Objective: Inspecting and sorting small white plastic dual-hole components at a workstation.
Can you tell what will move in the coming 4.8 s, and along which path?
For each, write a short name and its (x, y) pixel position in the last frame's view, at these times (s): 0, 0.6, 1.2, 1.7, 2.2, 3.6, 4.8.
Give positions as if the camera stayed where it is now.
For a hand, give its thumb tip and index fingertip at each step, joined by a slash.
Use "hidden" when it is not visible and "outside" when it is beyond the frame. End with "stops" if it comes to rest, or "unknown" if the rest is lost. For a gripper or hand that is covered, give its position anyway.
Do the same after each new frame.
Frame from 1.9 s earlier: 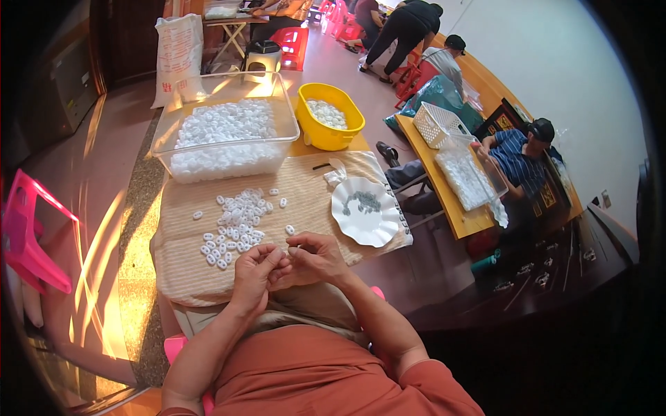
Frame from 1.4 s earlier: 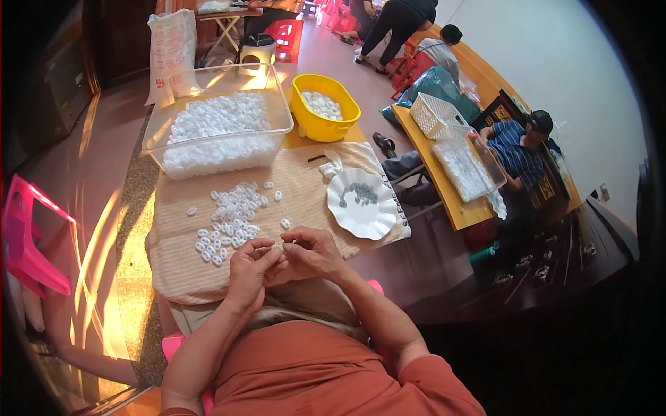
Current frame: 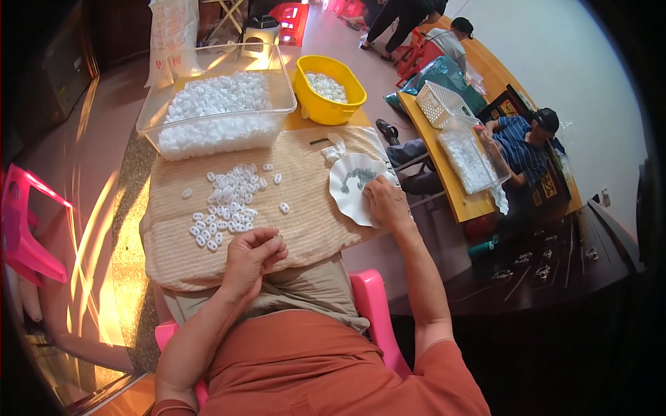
right hand: (369, 190)/(369, 191) (371, 195)/(373, 196) (377, 196)/(377, 193) (370, 195)/(368, 192) (371, 201)/(369, 202) (295, 240)/(292, 238) (293, 245)/(290, 245)

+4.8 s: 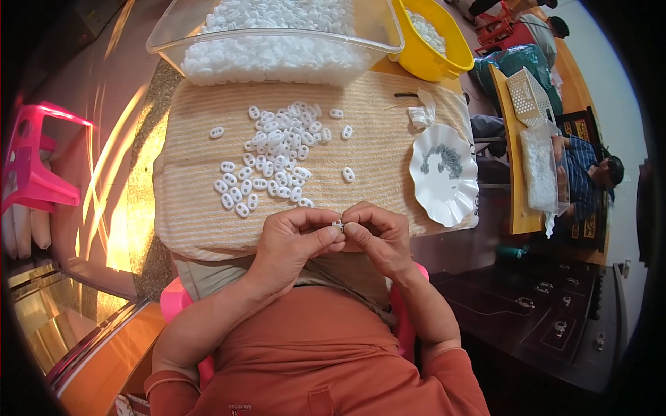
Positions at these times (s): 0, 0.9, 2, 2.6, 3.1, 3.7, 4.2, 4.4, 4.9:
right hand: (349, 228)/(346, 226) (350, 226)/(344, 221) (351, 229)/(344, 227) (353, 226)/(344, 224) (361, 190)/(359, 176) (369, 182)/(367, 174) (363, 186)/(358, 176) (359, 183)/(356, 174) (369, 198)/(357, 180)

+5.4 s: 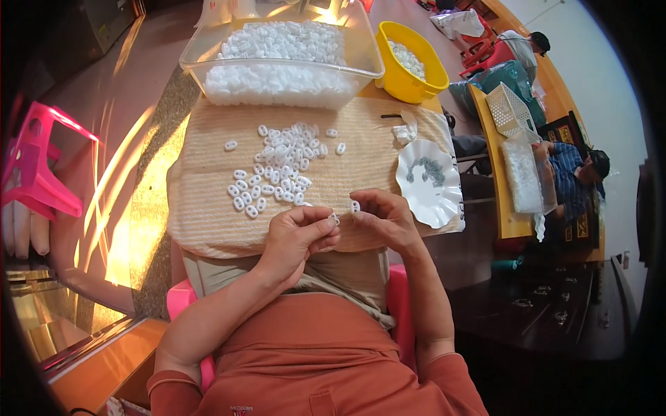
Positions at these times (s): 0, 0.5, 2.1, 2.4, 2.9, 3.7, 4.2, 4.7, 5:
white oval two-hole shell: (355, 207) (349, 216) (345, 222) (344, 224) (344, 224) (348, 225) (346, 227) (347, 230) (346, 222)
left hand: (329, 221)/(330, 215) (330, 221)/(331, 217) (333, 227)/(335, 221) (333, 228)/(335, 221) (334, 227)/(335, 221) (338, 227)/(337, 221) (339, 228)/(327, 228) (339, 230)/(325, 232) (337, 222)/(336, 225)
right hand: (357, 216)/(352, 198) (353, 224)/(346, 207) (352, 231)/(341, 212) (352, 232)/(339, 214) (350, 233)/(339, 215) (353, 234)/(342, 216) (350, 239)/(339, 219) (347, 240)/(339, 221) (347, 232)/(341, 215)

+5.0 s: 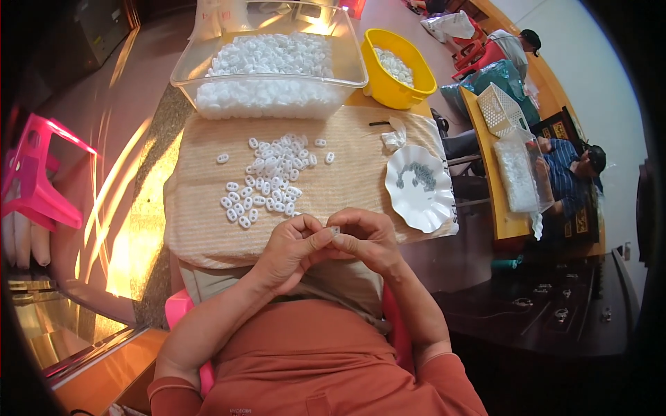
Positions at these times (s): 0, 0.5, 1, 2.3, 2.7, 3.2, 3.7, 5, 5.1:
left hand: (326, 230)/(325, 233) (327, 233)/(329, 233) (341, 247)/(340, 246) (359, 287)/(356, 282) (358, 282)/(355, 279) (354, 267)/(352, 267) (324, 224)/(327, 219) (330, 232)/(332, 226) (332, 234)/(335, 226)
right hand: (337, 239)/(330, 223) (413, 113)/(411, 100) (344, 186)/(341, 175) (306, 204)/(306, 189) (318, 201)/(322, 194) (330, 194)/(324, 183) (335, 218)/(331, 207) (341, 226)/(336, 228) (340, 224)/(336, 226)

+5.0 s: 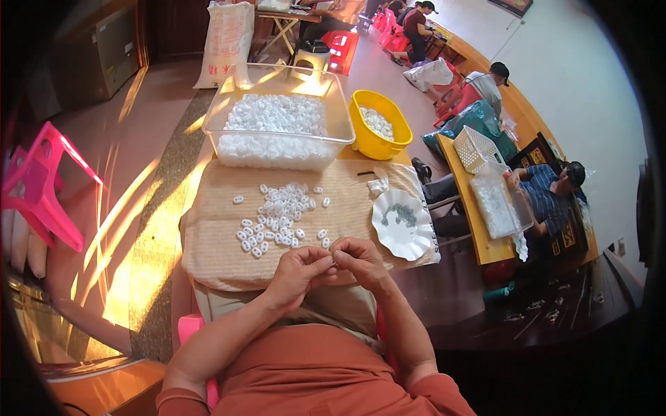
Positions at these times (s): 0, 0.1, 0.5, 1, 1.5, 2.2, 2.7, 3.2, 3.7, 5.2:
left hand: (329, 259)/(331, 255) (331, 260)/(333, 255) (330, 263)/(333, 256) (325, 257)/(329, 254) (326, 258)/(330, 257) (331, 265)/(332, 266) (334, 269)/(335, 269) (331, 266)/(331, 266) (326, 260)/(327, 257) (326, 265)/(328, 259)
right hand: (337, 255)/(333, 257) (337, 253)/(333, 256) (334, 253)/(330, 257) (331, 250)/(325, 247) (334, 253)/(328, 248) (418, 235)/(415, 229) (416, 233)/(415, 235) (403, 238)/(400, 234) (345, 259)/(340, 255) (338, 264)/(334, 265)

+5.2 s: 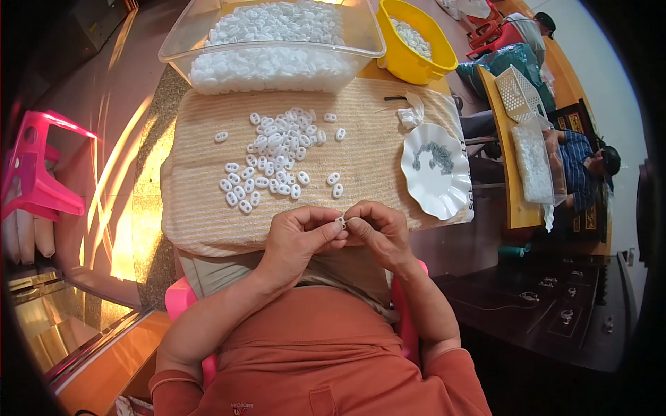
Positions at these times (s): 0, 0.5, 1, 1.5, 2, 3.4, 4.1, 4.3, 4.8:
small translucent plastic insert: (340, 220) (340, 222) (340, 220) (340, 221) (339, 221) (328, 211) stops
white oval two-hole shell: (337, 190) (337, 190) (337, 190) (337, 190) (337, 190) (337, 190) (344, 190) (346, 190) (351, 191)
white oval two-hole shell: (333, 178) (333, 178) (333, 178) (333, 178) (333, 178) (337, 171) (344, 171) (346, 171) (351, 172)
left hand: (336, 224)/(339, 215) (337, 226)/(340, 218) (336, 223)/(340, 218) (335, 222)/(338, 214) (336, 224)/(339, 216) (323, 214)/(324, 205) stops
right hand: (352, 221)/(347, 221) (349, 223)/(344, 224) (350, 221)/(342, 220) (352, 222)/(345, 216) (350, 223)/(344, 223) (350, 178)/(348, 168) (344, 194)/(345, 185) (346, 196)/(340, 184) (354, 198)/(349, 180)

